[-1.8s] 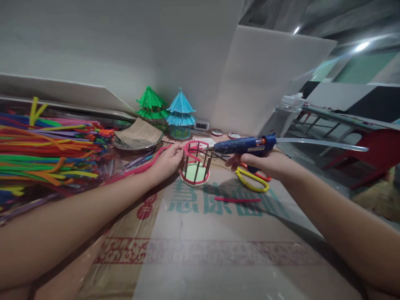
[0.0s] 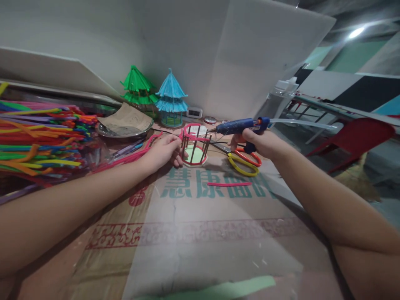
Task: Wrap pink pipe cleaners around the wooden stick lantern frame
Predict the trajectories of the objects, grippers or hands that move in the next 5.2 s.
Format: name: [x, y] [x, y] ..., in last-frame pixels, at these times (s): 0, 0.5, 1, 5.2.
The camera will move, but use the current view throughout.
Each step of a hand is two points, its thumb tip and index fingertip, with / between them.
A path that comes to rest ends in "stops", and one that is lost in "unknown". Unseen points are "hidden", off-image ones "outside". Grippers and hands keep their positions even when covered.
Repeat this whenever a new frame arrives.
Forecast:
blue hot glue gun: [244, 127] [238, 133] [237, 136] [237, 133]
right hand: [239, 132]/[234, 142] [231, 140]/[231, 149] [227, 146]/[226, 155] [228, 143]/[237, 150]

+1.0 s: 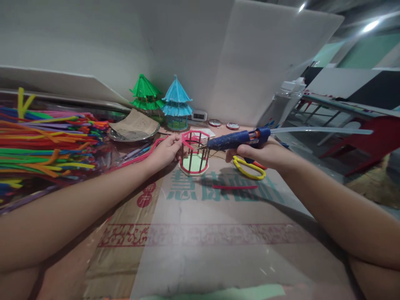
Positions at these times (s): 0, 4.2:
right hand: [231, 149]/[230, 158] [232, 146]/[241, 152]

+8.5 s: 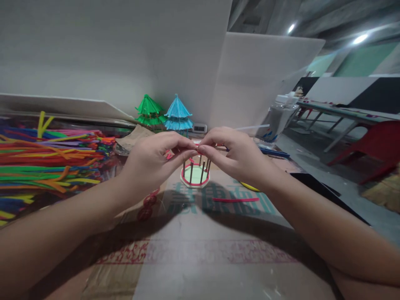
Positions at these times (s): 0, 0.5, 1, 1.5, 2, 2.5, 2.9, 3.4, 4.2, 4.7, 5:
tiny pink pipe cleaner piece: [197, 148] [195, 149] [195, 158] [194, 159] [195, 157] [193, 159] [193, 159] [193, 158] hidden hidden hidden
left hand: [195, 151]/[197, 151] [191, 149]/[189, 149] [191, 158]/[192, 158] [192, 159]/[191, 159] [192, 160]/[192, 159] [192, 160]/[192, 159] [193, 161]/[192, 160] [192, 160]/[193, 159] [194, 161]/[194, 153] [195, 162]/[195, 159] [191, 159]/[192, 160]
right hand: [198, 148]/[199, 155] [200, 151]/[202, 154] [200, 156]/[201, 160] [199, 158]/[199, 163] [200, 151]/[198, 155] [195, 159]/[194, 161] [194, 159]/[193, 163] [195, 154]/[195, 158] [198, 177]/[195, 171] [195, 176]/[194, 184] [194, 176]/[196, 186]

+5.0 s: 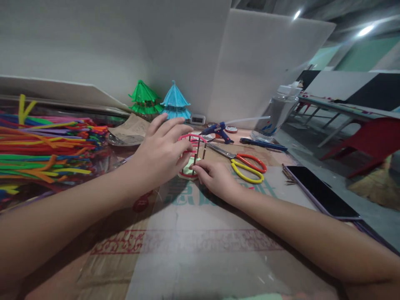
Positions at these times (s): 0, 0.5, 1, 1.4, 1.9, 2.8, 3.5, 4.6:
wooden stick lantern frame: [192, 157] [192, 157] [192, 157] [192, 157] [191, 157] [195, 156] [190, 151] [194, 149]
left hand: [189, 150]/[190, 151] [189, 151]/[191, 153] [190, 151]/[190, 154] [190, 151]/[190, 155] [187, 136]/[191, 126] [197, 176]/[198, 146] [195, 168]/[187, 136] [198, 168]/[186, 129]
right hand: [192, 168]/[193, 178] [192, 168]/[192, 176] [192, 168]/[192, 176] [192, 168]/[192, 177] [198, 166]/[192, 164] [217, 147]/[217, 151] [204, 162]/[206, 157] [201, 160]/[200, 174]

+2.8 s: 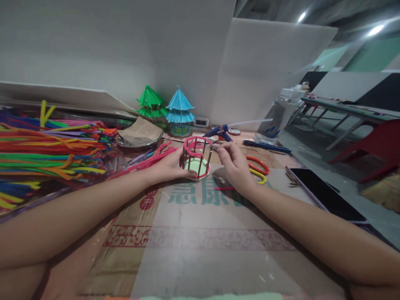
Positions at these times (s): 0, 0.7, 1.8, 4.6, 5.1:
left hand: [200, 176]/[201, 148] [198, 169]/[190, 139] [201, 169]/[190, 131] [198, 167]/[192, 138] [199, 169]/[198, 154]
right hand: [219, 149]/[219, 153] [207, 163]/[208, 158] [203, 161]/[202, 174] [259, 116]/[259, 113] [258, 121]/[252, 117]

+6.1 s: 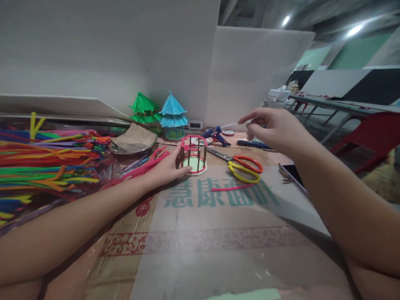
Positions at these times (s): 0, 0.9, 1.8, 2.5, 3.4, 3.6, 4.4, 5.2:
wooden stick lantern frame: [193, 155] [198, 158] [194, 166] [193, 179] [186, 157] [186, 153] [194, 157] [195, 158]
short pink pipe cleaner: [230, 189] [230, 189] [230, 189] [230, 189] [230, 189] [230, 189] [230, 189] [219, 172]
left hand: [193, 167]/[191, 148] [194, 171]/[194, 145] [192, 167]/[192, 144] [189, 172]/[195, 152] [192, 161]/[189, 142] [192, 160]/[187, 140] [192, 168]/[195, 154] unknown
right hand: [245, 127]/[239, 127] [209, 159]/[207, 160] [203, 161]/[208, 162] [202, 155]/[200, 155] [208, 148]/[215, 153] [200, 159]/[207, 165] [211, 157]/[213, 156] [225, 176]/[226, 177]

